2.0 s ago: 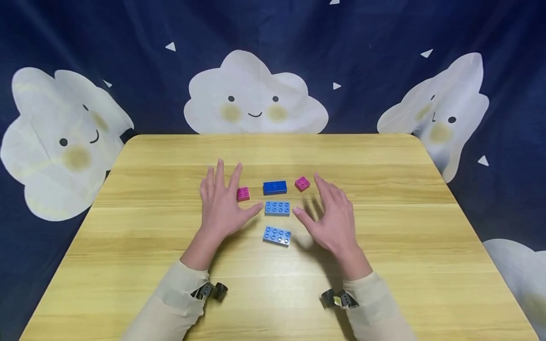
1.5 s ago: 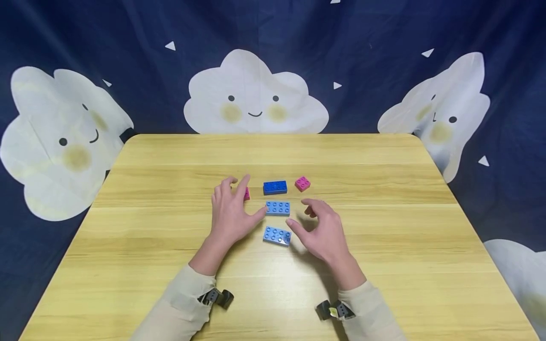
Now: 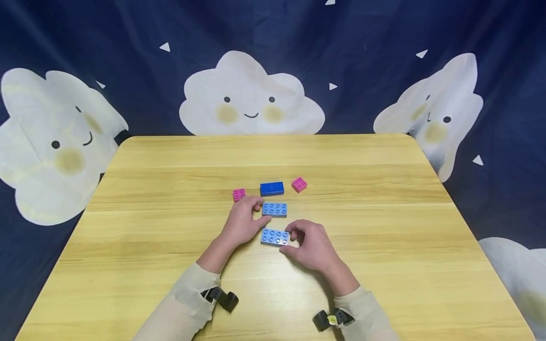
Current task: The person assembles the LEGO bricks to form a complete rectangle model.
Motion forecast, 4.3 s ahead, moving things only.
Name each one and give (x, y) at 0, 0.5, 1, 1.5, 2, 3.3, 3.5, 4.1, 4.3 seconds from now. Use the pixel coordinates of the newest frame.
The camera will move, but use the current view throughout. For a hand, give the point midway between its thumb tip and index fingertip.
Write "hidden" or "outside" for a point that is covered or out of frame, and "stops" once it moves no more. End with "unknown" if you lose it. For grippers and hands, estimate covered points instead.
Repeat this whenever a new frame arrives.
light blue 2x4 brick: (275, 209) (273, 209) (269, 211) (266, 213) (261, 213) stops
light blue 2x4 brick: (276, 238) (278, 236) (285, 233) (289, 229) (289, 224) (286, 213) stops
left hand: (266, 210) (264, 211) (260, 213) (257, 215) (253, 215) stops
right hand: (282, 244) (285, 242) (293, 239) (296, 236) (297, 230) (294, 217) (293, 217) (289, 199) (283, 195)

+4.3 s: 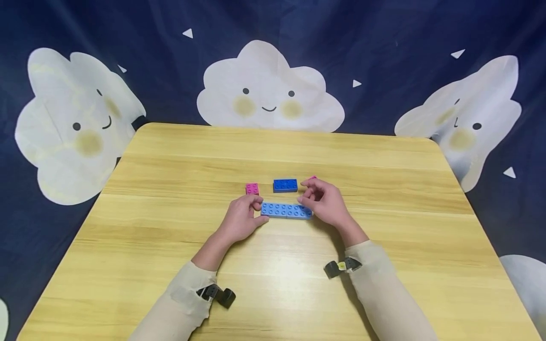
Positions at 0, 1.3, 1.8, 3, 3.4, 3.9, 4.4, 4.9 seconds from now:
dark blue 2x4 brick: (285, 186) (285, 184) (284, 185) (287, 183) (289, 186) (288, 192) (289, 200) (289, 204)
right hand: (298, 193) (292, 185) (291, 185) (295, 185) (297, 187) (296, 194) (298, 200) (298, 206)

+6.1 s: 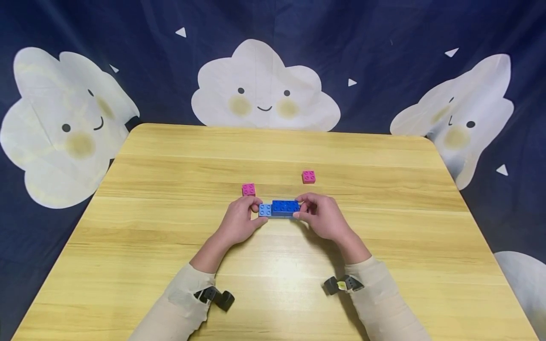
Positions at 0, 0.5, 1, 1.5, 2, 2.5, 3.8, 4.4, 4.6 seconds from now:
left hand: (263, 213) (273, 208) (276, 209) (276, 209) (276, 210) (276, 210) (267, 213) stops
right hand: (294, 209) (295, 209) (294, 210) (294, 210) (294, 211) (295, 210) (306, 183) (307, 177) (307, 176)

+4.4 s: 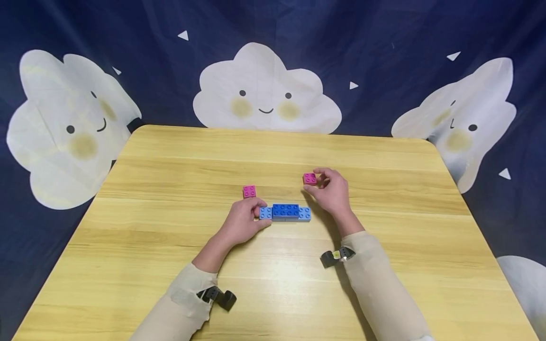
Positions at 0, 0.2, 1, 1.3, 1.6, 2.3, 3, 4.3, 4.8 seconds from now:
pink 2x2 brick: (310, 179) (310, 179) (309, 179) (309, 179) (309, 179) (311, 180) (313, 188) (307, 205) (306, 206)
right hand: (308, 180) (308, 179) (306, 179) (305, 178) (306, 179) (308, 181) (310, 189) (304, 209) (304, 210)

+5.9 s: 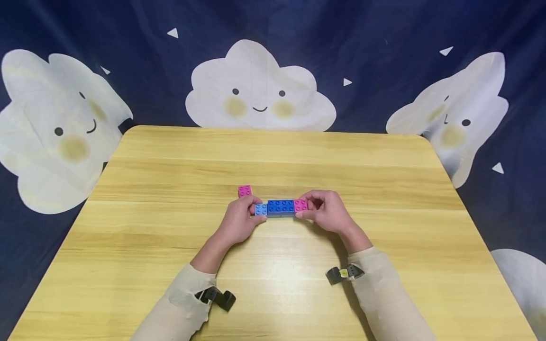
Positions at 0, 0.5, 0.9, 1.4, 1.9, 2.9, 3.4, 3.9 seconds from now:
pink 2x2 brick: (244, 191) (244, 191) (244, 191) (245, 192) (245, 192) (257, 202) (260, 206) (261, 206)
left hand: (263, 212) (262, 211) (245, 194) (242, 193) (243, 194) (256, 207) (259, 211) (260, 213)

